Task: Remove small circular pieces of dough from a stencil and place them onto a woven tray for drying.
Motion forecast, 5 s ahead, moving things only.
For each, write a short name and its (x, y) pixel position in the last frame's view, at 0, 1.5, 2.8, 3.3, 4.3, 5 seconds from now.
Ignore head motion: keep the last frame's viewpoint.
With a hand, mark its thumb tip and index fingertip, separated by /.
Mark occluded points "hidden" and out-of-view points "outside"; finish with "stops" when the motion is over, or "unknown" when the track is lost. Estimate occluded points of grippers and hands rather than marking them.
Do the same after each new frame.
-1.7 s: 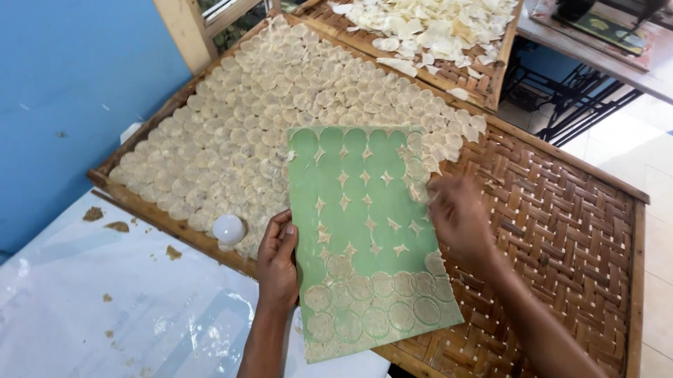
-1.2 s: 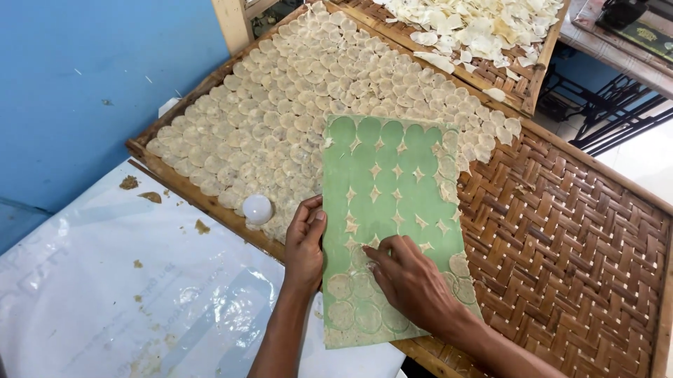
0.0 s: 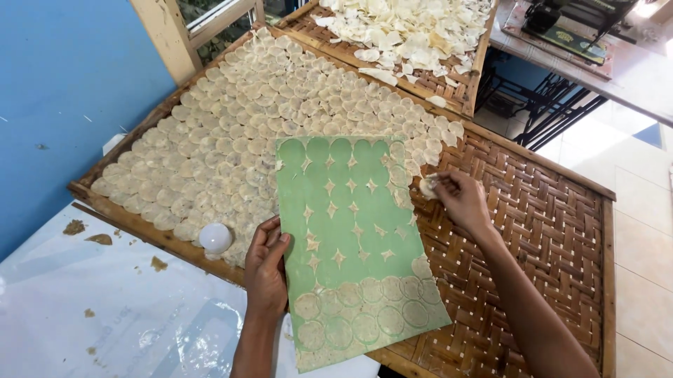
green stencil sheet: (355, 250) (331, 234) (332, 234) (336, 237) (324, 229) (326, 230)
round dough piece: (422, 267) (406, 244) (426, 210) (443, 157) stops
left hand: (286, 239)/(287, 218) (261, 236)/(260, 218) (263, 235)/(261, 218) (265, 234)/(263, 216) (255, 235)/(251, 219) (257, 234)/(252, 219)
right hand: (436, 187)/(433, 179) (419, 243)/(404, 230) (435, 210)/(431, 202) (449, 158)/(451, 152) (429, 266)/(419, 253) (421, 263)/(420, 249)

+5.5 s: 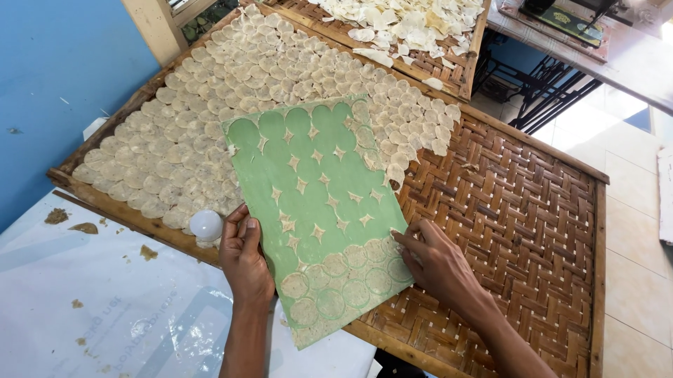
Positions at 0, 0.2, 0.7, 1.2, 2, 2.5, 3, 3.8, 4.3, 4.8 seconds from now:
round dough piece: (394, 247) (396, 249) (406, 244) (425, 170) (428, 153) (428, 153) (428, 153) hidden hidden hidden
round dough piece: (400, 270) (400, 270) (400, 270) (400, 270) (400, 270) (400, 270) (400, 269) (419, 159) (424, 148) (431, 159)
right hand: (406, 250)/(396, 239) (401, 253)/(398, 241) (420, 242)/(418, 232) (430, 166)/(436, 157) (420, 185)/(417, 172) (411, 280)/(400, 263) (411, 274)/(412, 267) (424, 157)/(428, 151) (430, 162)/(432, 138) (434, 165)/(438, 151)

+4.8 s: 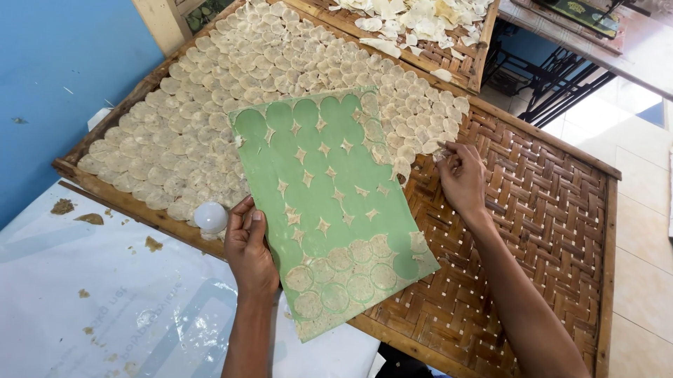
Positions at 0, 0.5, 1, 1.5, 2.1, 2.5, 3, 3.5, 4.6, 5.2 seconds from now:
green stencil sheet: (328, 211) (329, 212) (331, 214) (332, 212) (329, 212) (317, 204) (317, 202) (319, 201) (324, 210) (326, 212)
round dough piece: (383, 276) (383, 276) (383, 276) (383, 276) (383, 276) (383, 276) (383, 276) (380, 268) (413, 177) (422, 157)
right hand: (442, 160)/(446, 146) (441, 161)/(446, 155) (437, 149)/(439, 140) (440, 149)/(433, 131) (441, 147)/(442, 135) (396, 249)/(387, 241) (394, 277)/(386, 259) (396, 275)/(388, 261) (419, 177)/(422, 170) (434, 158)/(433, 148)

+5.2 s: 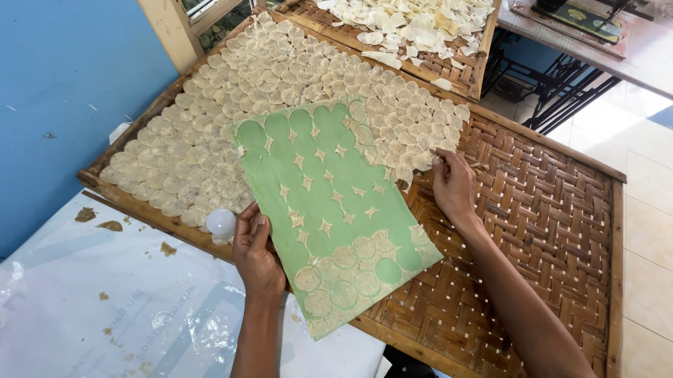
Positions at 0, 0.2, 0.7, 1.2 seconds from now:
green stencil sheet: (330, 215) (331, 216) (346, 217) (355, 233)
left hand: (263, 218)/(259, 203) (263, 219)/(259, 203) (284, 221)/(274, 193) (293, 240)/(286, 212)
right hand: (435, 161)/(434, 152) (442, 165)/(443, 153) (405, 207)/(404, 197) (388, 208)/(387, 198)

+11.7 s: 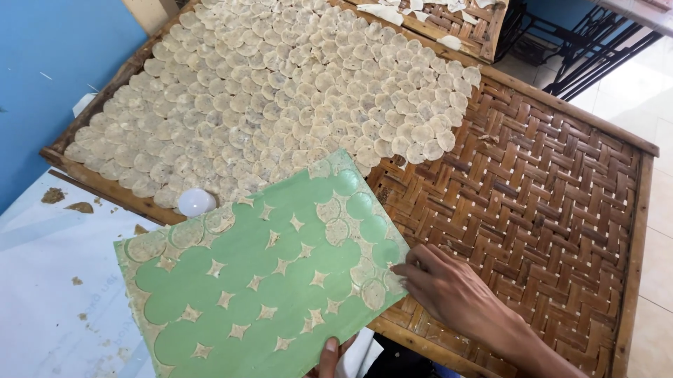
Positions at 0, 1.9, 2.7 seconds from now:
green stencil sheet: hidden (298, 266) (351, 201)
round dough piece: (395, 281) (460, 137) hidden
right hand: (404, 284)/(398, 270) (470, 146)/(478, 124) (443, 187)/(442, 162)

